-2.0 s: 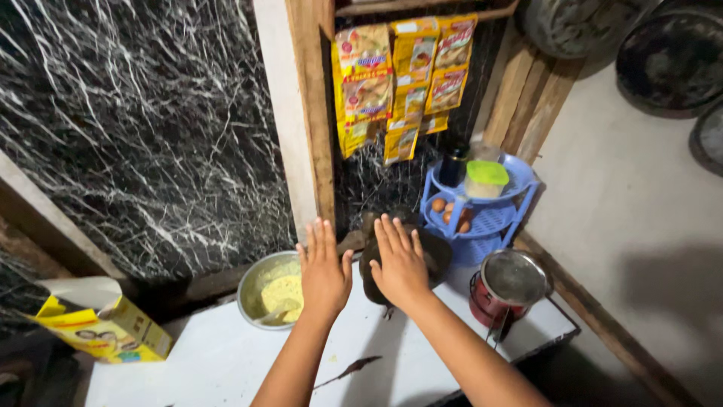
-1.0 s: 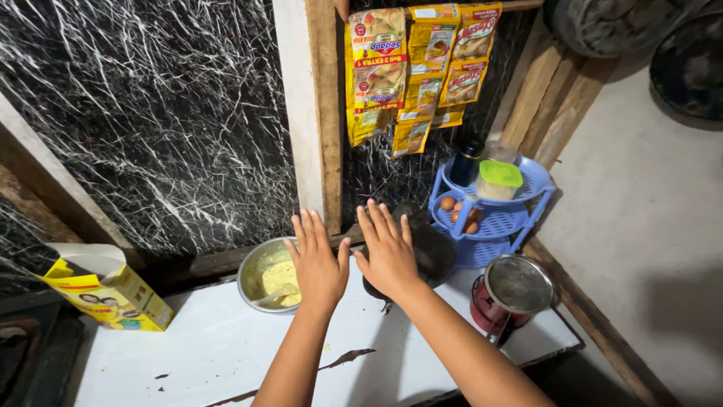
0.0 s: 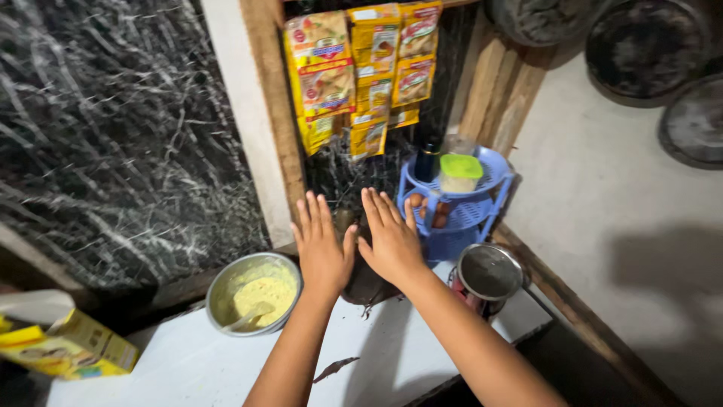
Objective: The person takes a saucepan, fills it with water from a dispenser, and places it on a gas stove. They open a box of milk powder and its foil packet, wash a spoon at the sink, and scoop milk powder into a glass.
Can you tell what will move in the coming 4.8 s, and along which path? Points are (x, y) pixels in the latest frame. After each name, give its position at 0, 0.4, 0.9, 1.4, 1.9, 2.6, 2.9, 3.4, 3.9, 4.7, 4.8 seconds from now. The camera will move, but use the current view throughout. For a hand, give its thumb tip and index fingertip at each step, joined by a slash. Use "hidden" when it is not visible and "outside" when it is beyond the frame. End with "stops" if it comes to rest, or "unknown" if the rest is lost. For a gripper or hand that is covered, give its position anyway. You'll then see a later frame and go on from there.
steel saucepan with black handle: hidden outside outside outside outside outside (495, 176) (96, 402) outside hidden hidden
left hand: (353, 228)/(319, 196) (449, 182)/(428, 136) (612, 178)/(604, 119) (717, 169)/(710, 101) (715, 178)/(711, 106) (601, 146)/(593, 124) (419, 152)/(459, 158) outside/(94, 373) outside unknown
right hand: (360, 240)/(368, 190) (450, 186)/(466, 145) (680, 167)/outside outside outside outside (511, 209)/(552, 128) (194, 391)/(193, 309) outside unknown

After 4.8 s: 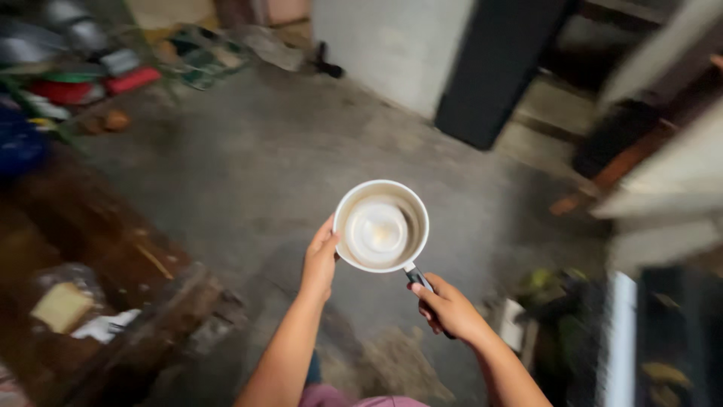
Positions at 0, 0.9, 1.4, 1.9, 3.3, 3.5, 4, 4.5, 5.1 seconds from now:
steel saucepan with black handle: (381, 226) (252, 76) outside outside (163, 6) (141, 1) (94, 49) (58, 105) (62, 118)
left hand: (338, 232)/(340, 214) (218, 80)/(215, 74) outside outside outside outside (128, 45)/(137, 57) (84, 94)/(91, 105) (77, 98)/(76, 106)
right hand: (414, 288)/(410, 293) (280, 97)/(281, 103) (286, 23)/(286, 30) (282, 2)/(283, 11) (140, 31)/(148, 40) (130, 31)/(135, 40) (84, 50)/(88, 57) (52, 96)/(58, 98) (73, 117)/(81, 114)

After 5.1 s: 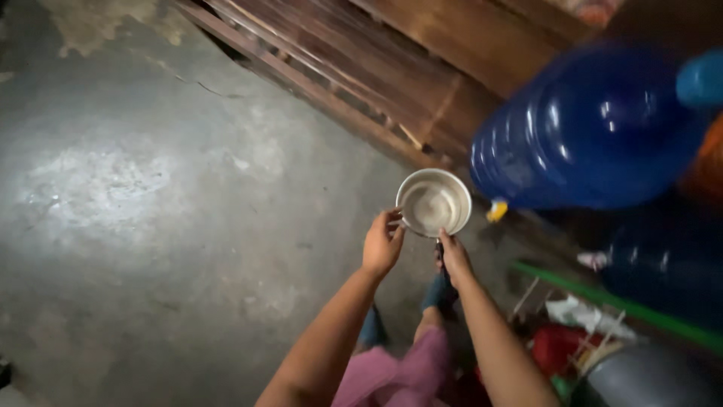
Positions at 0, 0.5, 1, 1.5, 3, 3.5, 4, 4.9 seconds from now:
steel saucepan with black handle: (434, 203) (475, 234) stops
left hand: (402, 228)/(398, 211) (460, 233)/(468, 221) (494, 215)/(494, 206) (494, 225)/(497, 220) (480, 208)/(483, 210) (481, 211)/(483, 212) (482, 214)/(479, 217) (482, 204)/(482, 208)
right hand: (441, 230)/(438, 244) (477, 257)/(473, 271) (480, 258)/(477, 269) (481, 259)/(477, 269) (476, 258)/(474, 268) stops

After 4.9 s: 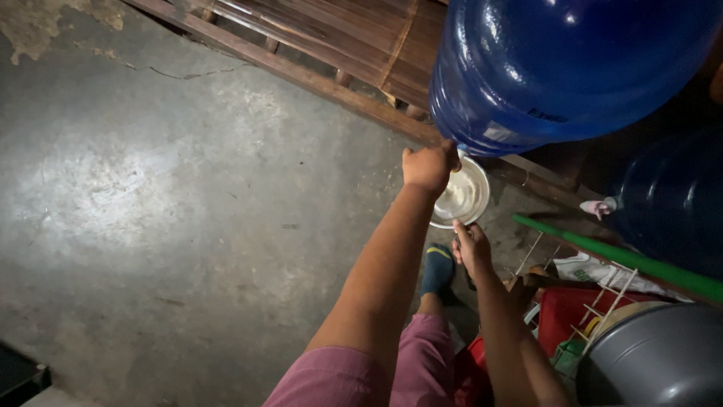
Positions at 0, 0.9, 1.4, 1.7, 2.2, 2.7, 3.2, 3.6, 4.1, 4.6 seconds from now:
steel saucepan with black handle: (458, 193) (456, 195) (455, 196) (446, 193) (419, 207) (376, 227) (358, 347) outside outside outside
left hand: (451, 156)/(453, 160) (450, 155)/(455, 155) (444, 158)/(448, 147) (413, 189)/(407, 169) (374, 210)/(367, 205) (320, 233)/(328, 205) outside/(292, 317) outside unknown
right hand: (455, 222)/(456, 232) (455, 223)/(455, 235) (455, 225)/(455, 235) (450, 225)/(452, 236) (431, 240)/(434, 247) (404, 273)/(404, 276) outside outside outside outside

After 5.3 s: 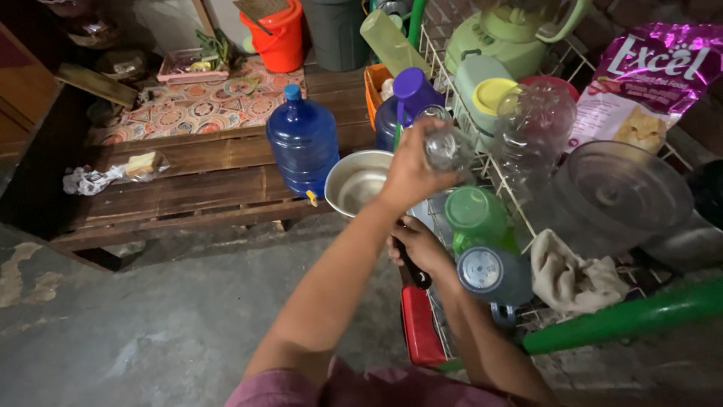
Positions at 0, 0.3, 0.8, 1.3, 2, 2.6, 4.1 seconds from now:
steel saucepan with black handle: (361, 184) (378, 201) (373, 218) (388, 251) (393, 245) (356, 261) outside
clear glass mug: (448, 151) (412, 152) (419, 305) (496, 363) (526, 333) (341, 353) outside
blue plastic mug: (493, 275) (493, 275) (493, 275) (493, 275) (503, 266) (291, 286) outside
left hand: (458, 175)/(440, 123) (423, 184)/(408, 123) (399, 364)/(429, 285) outside/(504, 334) outside/(544, 319) outside/(336, 353) outside
right hand: (389, 225)/(389, 230) (392, 229)/(392, 233) (392, 278)/(389, 263) (431, 309)/(417, 284) (448, 284)/(430, 279) (377, 314)/(376, 308) outside

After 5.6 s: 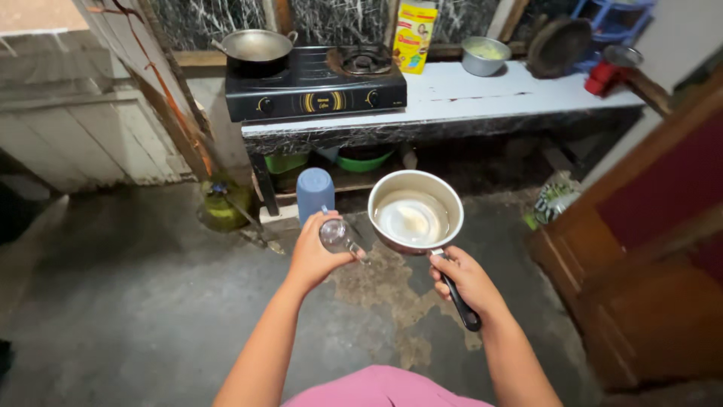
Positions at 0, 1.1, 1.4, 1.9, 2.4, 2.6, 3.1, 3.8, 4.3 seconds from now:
steel saucepan with black handle: (415, 211) (387, 60) (387, 44) (379, 36) (369, 42) (368, 43) (367, 44) (370, 27) (370, 27)
clear glass mug: (340, 237) (347, 80) (346, 67) (360, 54) (357, 51) (354, 52) (351, 55) (349, 53) (341, 56)
blue plastic mug: (315, 193) (328, 53) (327, 44) (338, 36) (336, 32) (334, 34) (330, 37) (328, 33) (321, 35)
black stove knob: (372, 98) (372, 98) (372, 98) (372, 98) (372, 98) (372, 98) (372, 98) (375, 102) (371, 117)
left hand: (359, 257)/(338, 222) (357, 87)/(343, 70) (358, 74)/(343, 59) (372, 60)/(354, 48) (368, 56)/(351, 43) (365, 58)/(349, 45) (362, 59)/(345, 48) (360, 59)/(344, 45) (353, 62)/(337, 48)
right hand: (436, 260)/(435, 263) (401, 86)/(399, 92) (400, 65)/(398, 71) (392, 50)/(392, 56) (383, 56)/(384, 61) (383, 57)/(382, 62) (382, 59)/(385, 64) (375, 104)/(383, 107) (374, 120)/(374, 123)

